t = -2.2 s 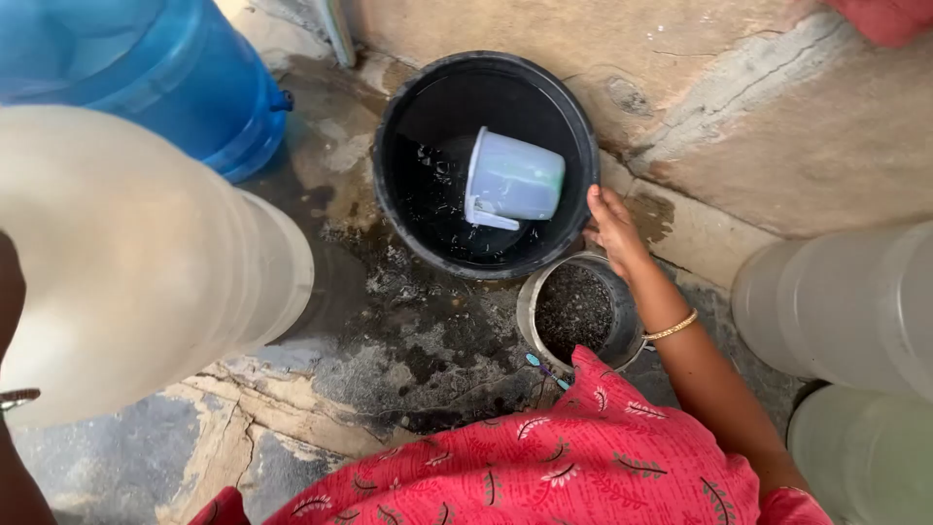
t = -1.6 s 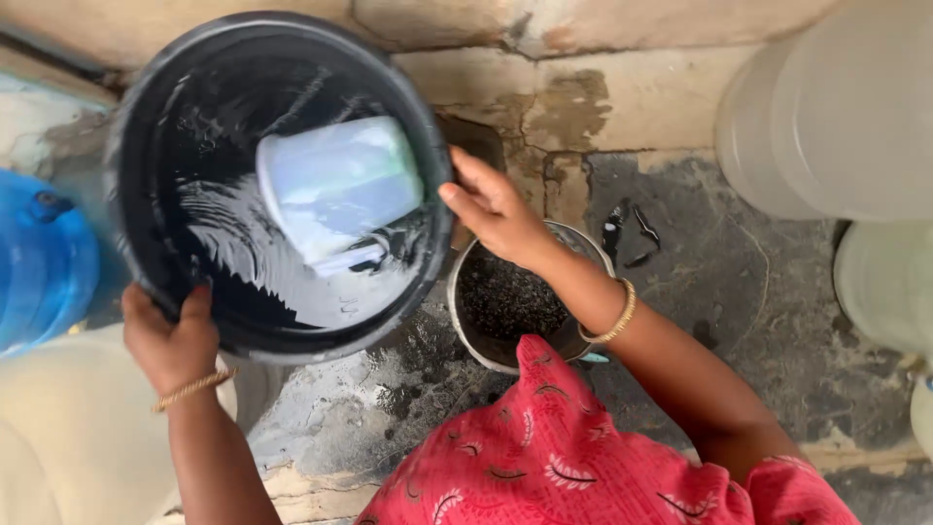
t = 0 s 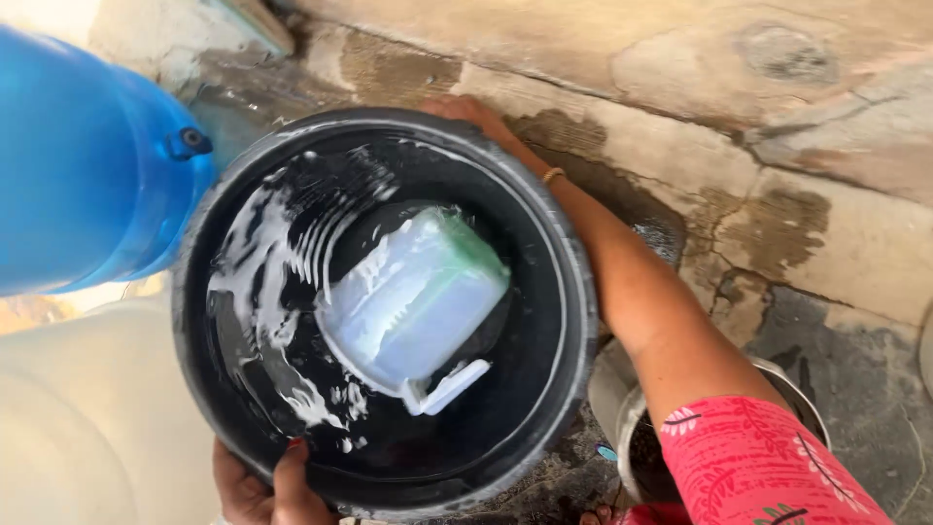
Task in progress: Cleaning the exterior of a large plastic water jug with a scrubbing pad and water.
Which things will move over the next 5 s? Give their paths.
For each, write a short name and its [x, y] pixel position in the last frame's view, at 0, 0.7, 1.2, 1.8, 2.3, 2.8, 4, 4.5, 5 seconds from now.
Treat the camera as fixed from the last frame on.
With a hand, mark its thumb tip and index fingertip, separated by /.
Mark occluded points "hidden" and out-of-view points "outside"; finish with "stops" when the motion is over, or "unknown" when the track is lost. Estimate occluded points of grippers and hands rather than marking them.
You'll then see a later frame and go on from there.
black plastic basin with a pale blue mug: [385, 311] [347, 258] [387, 198] [408, 241] [366, 140] stops
large clear plastic water jug: [95, 423] [95, 423] [95, 423] [95, 423] [93, 469] [189, 474] [185, 458] [175, 435] [206, 441]
blue scrubbing pad: hidden [498, 169] [469, 94] [542, 190] [763, 283] outside outside outside outside
left hand: [294, 451]/[236, 415] [232, 449]/[154, 425] [305, 387]/[235, 389] [287, 488]/[173, 485] unknown
right hand: [434, 145]/[423, 104] [465, 185]/[482, 180] [442, 113]/[467, 88] [521, 206]/[558, 184] [779, 254]/[751, 237] outside outside outside outside/[126, 496]

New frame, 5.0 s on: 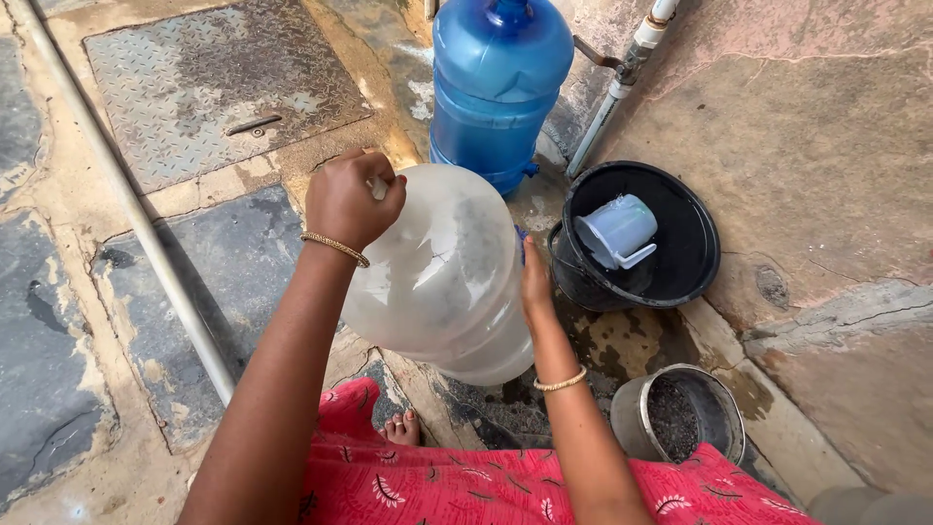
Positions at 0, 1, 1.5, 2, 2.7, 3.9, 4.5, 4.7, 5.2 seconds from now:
large clear plastic water jug: [440, 271] [424, 261] [426, 263] [446, 269] [444, 260] [446, 260] [455, 263] [470, 267] [458, 284]
blue scrubbing pad: [520, 245] [539, 306] [543, 310] [549, 303] [557, 293] [571, 287] [545, 271] [525, 264] [478, 191]
left hand: [398, 180]/[392, 184] [372, 171]/[363, 174] [381, 176]/[372, 177] [405, 178]/[387, 164] [401, 182]/[373, 161] [375, 181]/[369, 178] [406, 185]/[403, 185] [422, 186]/[417, 181] [442, 210]/[435, 202]
right hand: [526, 238]/[523, 231] [543, 288]/[537, 281] [546, 307]/[543, 293] [567, 310]/[553, 315] [552, 293]/[562, 290] [584, 278]/[576, 265] [565, 285]/[552, 248] [528, 307]/[522, 240] [484, 201]/[489, 169]

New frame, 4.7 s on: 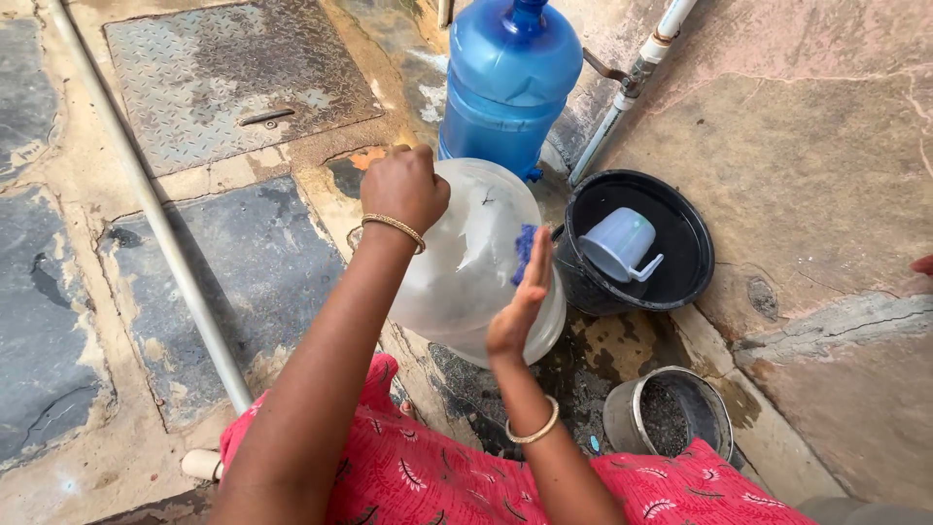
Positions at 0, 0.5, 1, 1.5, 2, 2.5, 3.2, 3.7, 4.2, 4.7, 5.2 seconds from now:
large clear plastic water jug: [471, 262] [444, 282] [453, 294] [464, 287] [450, 275] [450, 266] [435, 275] [428, 270] [437, 265] [428, 275] [434, 273]
blue scrubbing pad: [523, 254] [482, 185] [489, 234] [475, 247] [460, 271] [543, 204] [521, 230] [523, 238] [535, 271] [547, 307] [553, 322]
left hand: [430, 178]/[425, 173] [447, 200]/[442, 192] [472, 201]/[465, 188] [489, 178]/[478, 154] [475, 166]/[471, 156] [457, 207]/[441, 201] [399, 197]/[393, 191] [381, 192]/[375, 183] [378, 193]/[374, 184] [379, 201]/[372, 191] [377, 200]/[368, 189]
right hand: [525, 293]/[522, 233] [488, 194]/[493, 165] [467, 254]/[504, 211] [410, 285]/[438, 236] [428, 289]/[447, 263] [546, 216]/[538, 210] [523, 250]/[526, 228] [522, 259]/[529, 242] [527, 295]/[542, 275] [539, 311]/[548, 297] [547, 328]/[554, 312]

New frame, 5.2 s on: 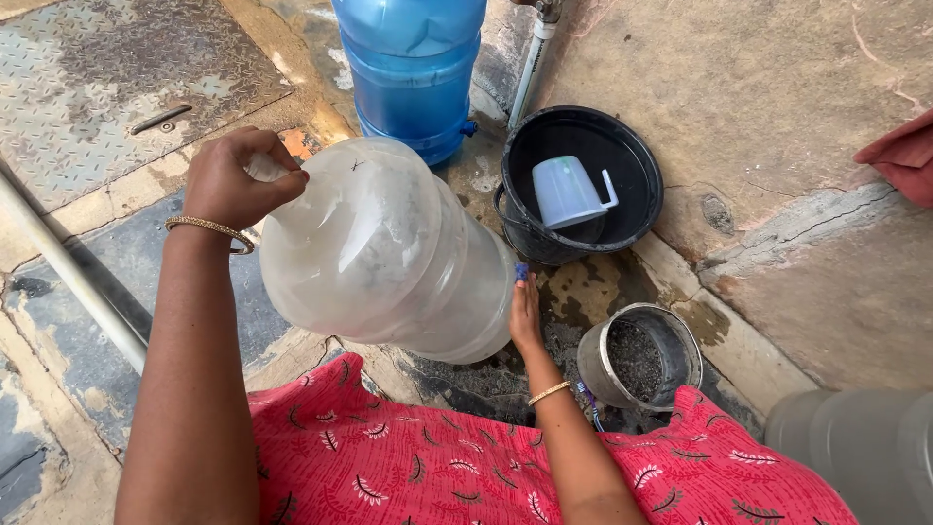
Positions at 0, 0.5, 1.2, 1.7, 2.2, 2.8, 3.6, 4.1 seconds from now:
large clear plastic water jug: [385, 249] [394, 254] [395, 252] [396, 250] [403, 245] [402, 255] [406, 262] [414, 249]
blue scrubbing pad: [522, 273] [542, 289] [535, 302] [525, 285] [485, 257] [471, 228] [411, 163] [366, 301]
left hand: [303, 183]/[291, 173] [303, 177]/[292, 170] [314, 168]/[307, 159] [322, 165]/[313, 160] [334, 163]/[325, 158] [343, 165]/[339, 163] [377, 163]/[354, 147] [350, 156]/[351, 151]
right hand: [516, 280]/[521, 262] [541, 290]/[538, 294] [540, 284]/[542, 294] [516, 286]/[533, 283] [467, 289]/[494, 255] [453, 282]/[482, 220] [391, 206]/[396, 170] [385, 331]/[353, 315]

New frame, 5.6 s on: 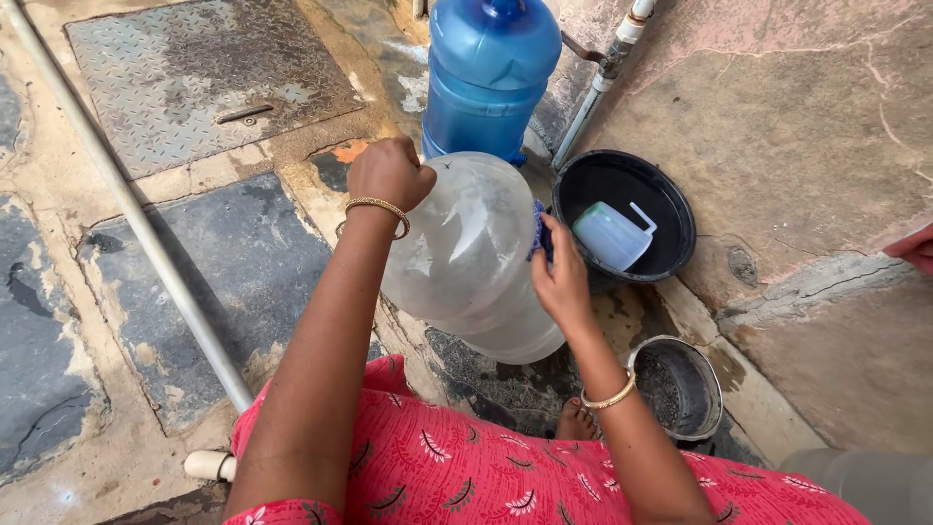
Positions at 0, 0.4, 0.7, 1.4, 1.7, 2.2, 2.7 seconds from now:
blue scrubbing pad: [539, 232] [499, 268] [477, 290] [508, 293] [548, 302] [576, 310] [582, 313]
left hand: [419, 172]/[415, 169] [413, 174]/[410, 173] [404, 169]/[400, 167] [395, 171]/[390, 170] [386, 165]/[381, 164] [386, 171]/[376, 167] [375, 175]/[366, 169]
right hand: [535, 252]/[541, 218] [457, 310]/[482, 268] [432, 345]/[456, 296] [476, 327]/[512, 281] [515, 310]/[556, 286] [554, 319]/[582, 299] [571, 325]/[583, 304]

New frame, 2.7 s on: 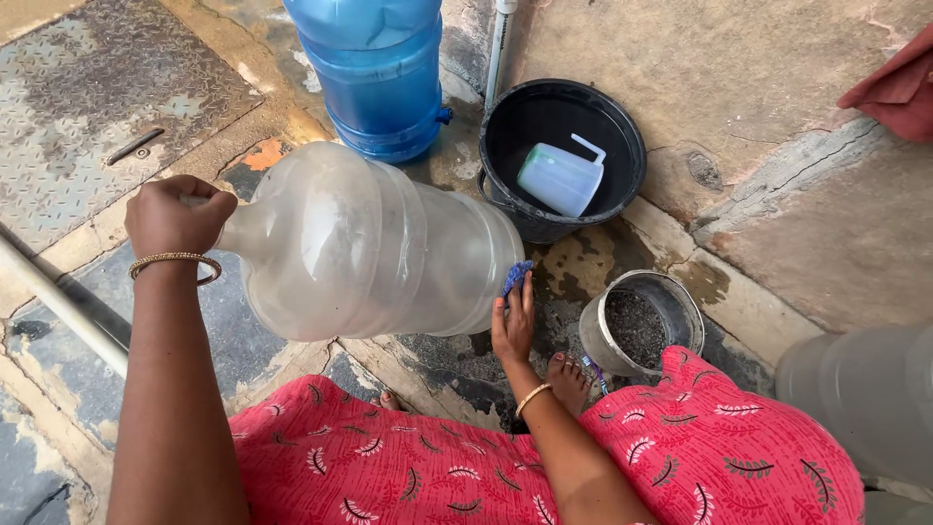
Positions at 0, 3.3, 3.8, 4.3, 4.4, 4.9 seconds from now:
large clear plastic water jug: [373, 246] hidden [302, 276] [303, 265] [312, 263] [322, 269]
blue scrubbing pad: [516, 277] hidden hidden [342, 202] [351, 200] hidden
left hand: [228, 205]/[219, 201] outside outside outside outside outside

